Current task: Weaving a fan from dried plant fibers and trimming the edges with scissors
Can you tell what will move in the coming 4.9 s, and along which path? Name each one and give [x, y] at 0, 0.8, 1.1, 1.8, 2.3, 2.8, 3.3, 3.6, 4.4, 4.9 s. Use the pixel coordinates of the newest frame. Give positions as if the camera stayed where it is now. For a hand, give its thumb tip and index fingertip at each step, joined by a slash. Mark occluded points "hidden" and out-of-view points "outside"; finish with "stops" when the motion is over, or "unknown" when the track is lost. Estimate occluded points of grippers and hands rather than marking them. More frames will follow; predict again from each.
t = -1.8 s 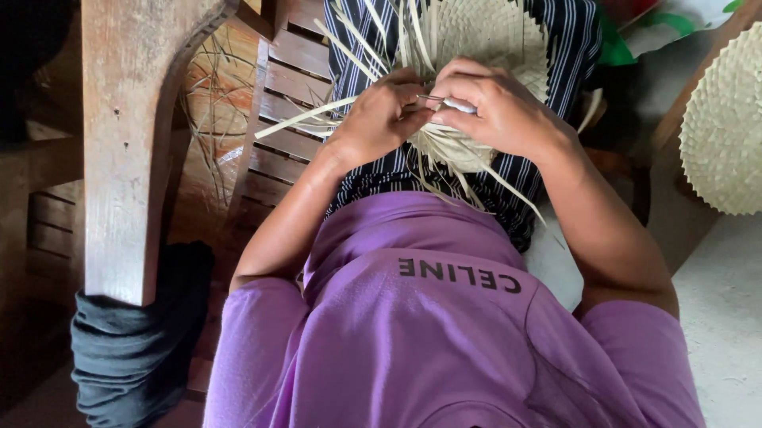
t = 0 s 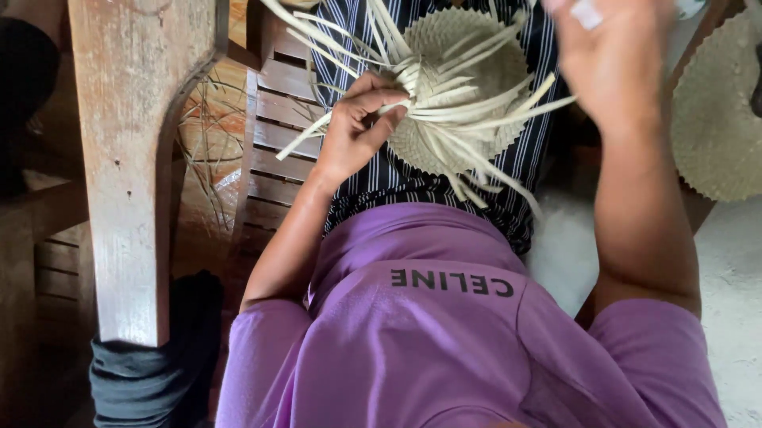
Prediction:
partly woven straw fan with loose strands: [452, 89] [458, 91] [454, 92] [449, 96] [451, 100] [445, 104] [448, 106] [448, 112] [447, 118] [440, 88]
small metal pick with white handle: [583, 12] [459, 102] [467, 95] [471, 100] [458, 111] [452, 128] [451, 137] [452, 135] [456, 140] hidden
left hand: [402, 113]/[412, 97] [407, 129]/[414, 122] [413, 128]/[416, 125] [397, 132]/[401, 125] [406, 137]/[408, 137] [403, 141]/[403, 129] [409, 156]/[407, 147] [410, 157]/[403, 151] [397, 152]/[404, 151] [397, 121]/[403, 115]
right hand: [521, 17]/[518, 21] [450, 124]/[454, 120] [445, 122]/[458, 118] [446, 119]/[459, 121] [452, 116]/[458, 109] [448, 135]/[451, 126] [464, 133]/[454, 132] [458, 136]/[453, 132] [446, 145]/[449, 137] [477, 102]/[459, 78]

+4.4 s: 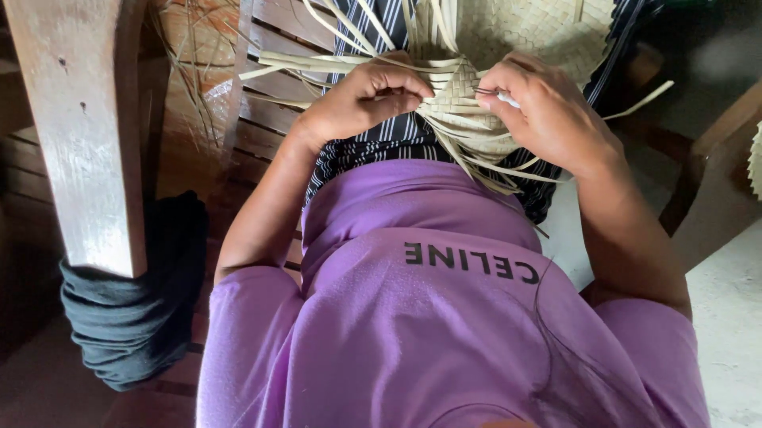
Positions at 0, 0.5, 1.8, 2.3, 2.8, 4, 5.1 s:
partly woven straw fan with loose strands: [494, 65] [497, 23] [492, 20] [494, 16] [487, 17] [488, 19] [481, 27]
small metal pick with white handle: [498, 95] hidden hidden hidden hidden hidden [520, 40]
left hand: [423, 101]/[431, 101] [430, 60]/[440, 53] [426, 49]/[434, 42] [424, 41]/[432, 34] [429, 41]/[434, 36] [428, 62]/[430, 67] [417, 70]/[430, 62]
right hand: [483, 100]/[489, 91] [550, 55]/[535, 15] [485, 65]/[455, 36] [471, 61]/[449, 38] [473, 60]/[446, 31] outside [487, 54]/[497, 49]

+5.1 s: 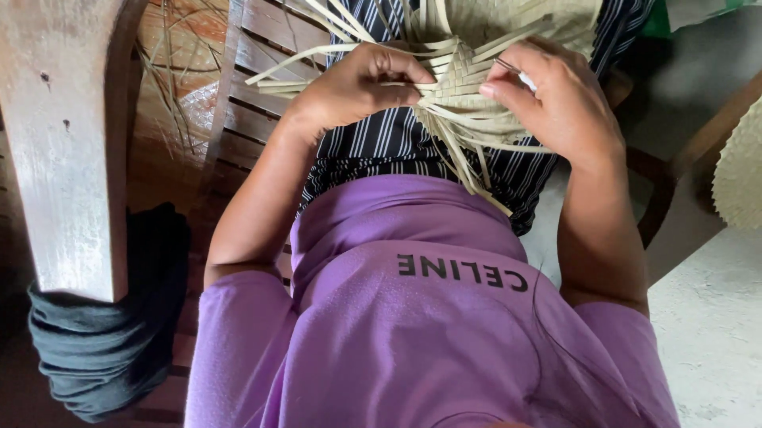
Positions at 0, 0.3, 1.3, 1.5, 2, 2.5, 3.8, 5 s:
partly woven straw fan with loose strands: [482, 59] [476, 55] [485, 58] [486, 61] [480, 59] [487, 50] [514, 52] [562, 50]
small metal pick with white handle: [518, 73] [511, 69] [517, 61] [510, 71] [518, 66] [524, 57] [512, 83] outside
left hand: [420, 97]/[433, 89] [425, 77]/[425, 80] [441, 70]/[438, 75] [446, 71]/[429, 81] [439, 64]/[405, 80] [451, 70]/[441, 74] [458, 69]/[474, 56] [499, 72]/[533, 41]
right hand: [487, 84]/[496, 80] [478, 87]/[494, 83] [489, 88]/[491, 79] [485, 92]/[493, 86] [480, 87]/[486, 89] [478, 83]/[492, 78] [489, 90]/[504, 86] outside

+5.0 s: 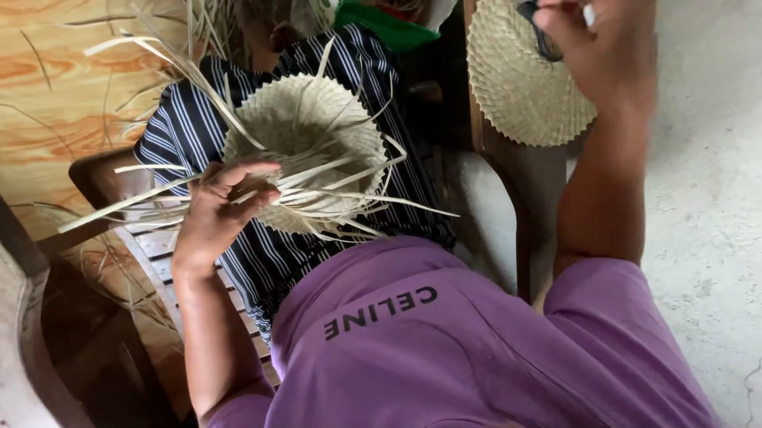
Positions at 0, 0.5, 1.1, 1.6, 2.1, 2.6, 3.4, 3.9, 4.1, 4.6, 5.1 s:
partly woven straw fan with loose strands: [304, 155] [298, 161] [294, 164] [280, 183] [281, 184] [284, 177] [285, 180] [292, 174] [287, 185] stops
small metal pick with white handle: [588, 14] [580, 35] [574, 51] [433, 92] [470, 112] [429, 126] [433, 123] [474, 119] [493, 116] [468, 138] [446, 138]
black-handled scissors: [539, 26] [554, 21] [534, 62] [384, 124] [414, 151] [384, 161] [386, 159] [416, 152] [432, 151] [418, 173] [397, 174]
left hand: [276, 197]/[277, 168] [287, 193]/[277, 189] [295, 187]/[300, 188] [295, 206]/[295, 204] [289, 196]/[288, 184] [298, 201]/[298, 186] [303, 208]/[305, 199] [320, 216]/[310, 204] [306, 213]/[308, 206] [309, 219]/[305, 206] [308, 219]/[307, 209]
right hand: [542, 13]/[550, 12] [565, 40]/[580, 23] [506, 43]/[494, 28] [442, 154]/[420, 120] [478, 178]/[453, 160] [430, 184]/[413, 169] [418, 165]/[414, 165] [466, 180]/[446, 163] [485, 179]/[467, 159] [464, 198]/[439, 177] [439, 193]/[423, 176]

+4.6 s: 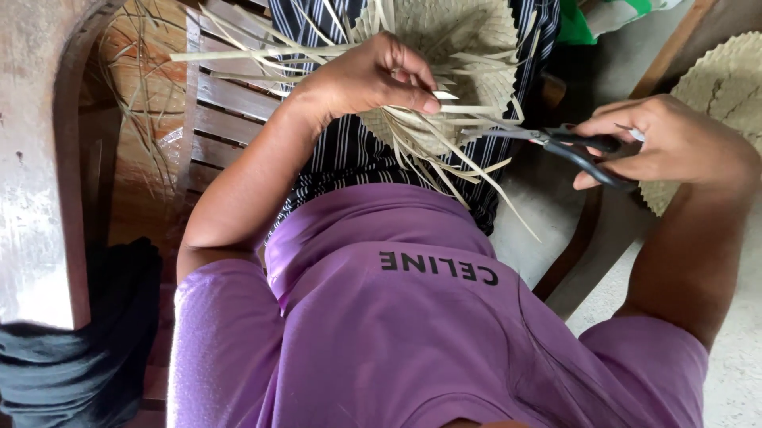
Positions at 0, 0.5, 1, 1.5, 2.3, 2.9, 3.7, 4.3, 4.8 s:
partly woven straw fan with loose strands: [438, 69] [436, 66] [435, 66] [431, 61] [426, 60] [425, 61] [419, 66] [430, 68] [433, 57]
small metal pick with white handle: [635, 133] [613, 121] [605, 117] [597, 113] [595, 110] [594, 114] [627, 116] [686, 127] [728, 164]
black-handled scissors: [550, 140] [530, 129] [522, 125] [516, 118] [514, 113] [513, 122] [537, 116] [583, 109] [705, 110]
left hand: [435, 114]/[437, 99] [437, 112]/[439, 102] [428, 111]/[437, 99] [428, 102]/[438, 87] [426, 101]/[439, 81] [419, 112]/[435, 97] [402, 115]/[423, 97] [410, 111]/[412, 108] [384, 123]/[377, 115]
right hand: [583, 188]/[568, 157] [562, 171]/[553, 146] [554, 162]/[545, 136] [542, 156]/[536, 133] [540, 153]/[534, 127] [543, 156]/[534, 135] [569, 154]/[559, 139] [620, 148]/[614, 124] [697, 146]/[712, 132]

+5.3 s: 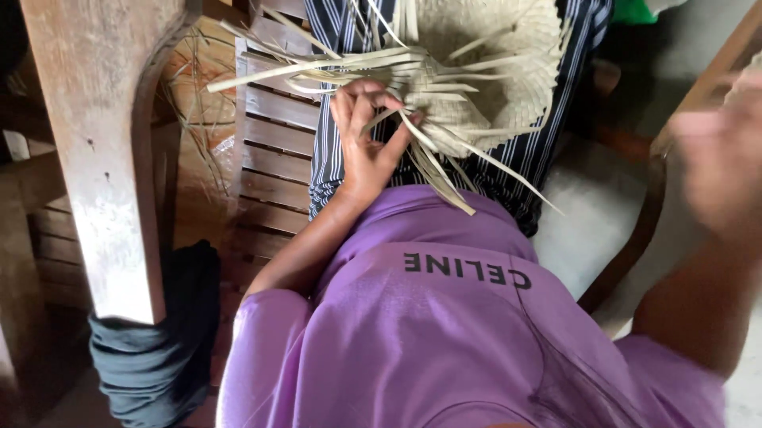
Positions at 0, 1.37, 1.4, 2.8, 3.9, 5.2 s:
partly woven straw fan with loose strands: [470, 69] [456, 60] [455, 60] [480, 61] [473, 54] [473, 49]
left hand: [416, 117]/[398, 106] [401, 97]/[386, 74] [401, 97]/[386, 75] [395, 70]/[402, 47] [411, 75]/[421, 59] [416, 80]/[416, 67]
right hand: [637, 114]/[655, 103] [471, 98]/[441, 78] [470, 99]/[440, 79] [470, 100]/[452, 85] [479, 119]/[445, 89] [452, 100]/[438, 86]

